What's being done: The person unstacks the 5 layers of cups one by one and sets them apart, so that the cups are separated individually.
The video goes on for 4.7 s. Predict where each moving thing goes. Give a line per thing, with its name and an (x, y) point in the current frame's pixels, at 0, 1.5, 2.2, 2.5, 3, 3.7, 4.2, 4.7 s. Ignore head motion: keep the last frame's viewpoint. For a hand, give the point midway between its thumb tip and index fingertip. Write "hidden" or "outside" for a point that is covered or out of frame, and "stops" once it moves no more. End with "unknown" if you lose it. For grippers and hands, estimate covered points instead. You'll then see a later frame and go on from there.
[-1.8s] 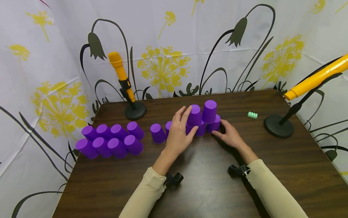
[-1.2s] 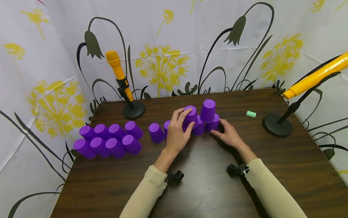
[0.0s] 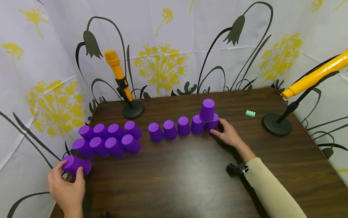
purple plastic cup: (207, 110) (207, 110) (207, 110) (209, 110) (199, 120) (104, 163) (97, 164) (97, 165)
left hand: (69, 163) (141, 131) (202, 110) (206, 109) (195, 117) (99, 160) (89, 161) (87, 161)

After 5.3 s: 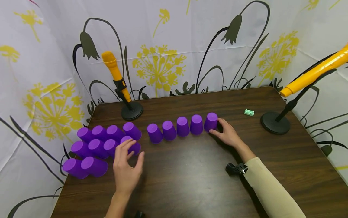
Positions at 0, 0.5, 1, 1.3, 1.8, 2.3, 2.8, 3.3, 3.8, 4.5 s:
purple plastic cup: (154, 133) (154, 133) (156, 133) (156, 135) (127, 160) (111, 164) (111, 164) (109, 163) stops
left hand: (133, 145) (150, 135) (150, 131) (150, 133) (120, 158) (103, 162) (103, 162) (125, 148) (163, 134) (164, 127)

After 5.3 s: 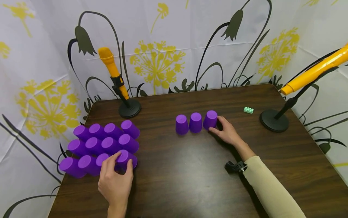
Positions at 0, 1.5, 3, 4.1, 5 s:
purple plastic cup: (182, 124) (182, 124) (149, 140) stops
left hand: (121, 155) (166, 133) (143, 136) (178, 129) (189, 123)

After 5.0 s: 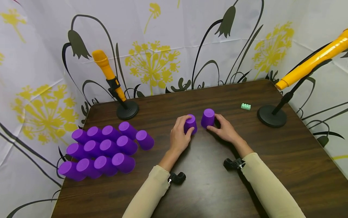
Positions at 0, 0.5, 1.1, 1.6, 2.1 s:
purple plastic cup: (190, 124) (157, 151) (146, 156) stops
purple plastic cup: (208, 118) (208, 118) (206, 119) (204, 119) (175, 124)
left hand: (186, 122) (152, 149) (139, 155) stops

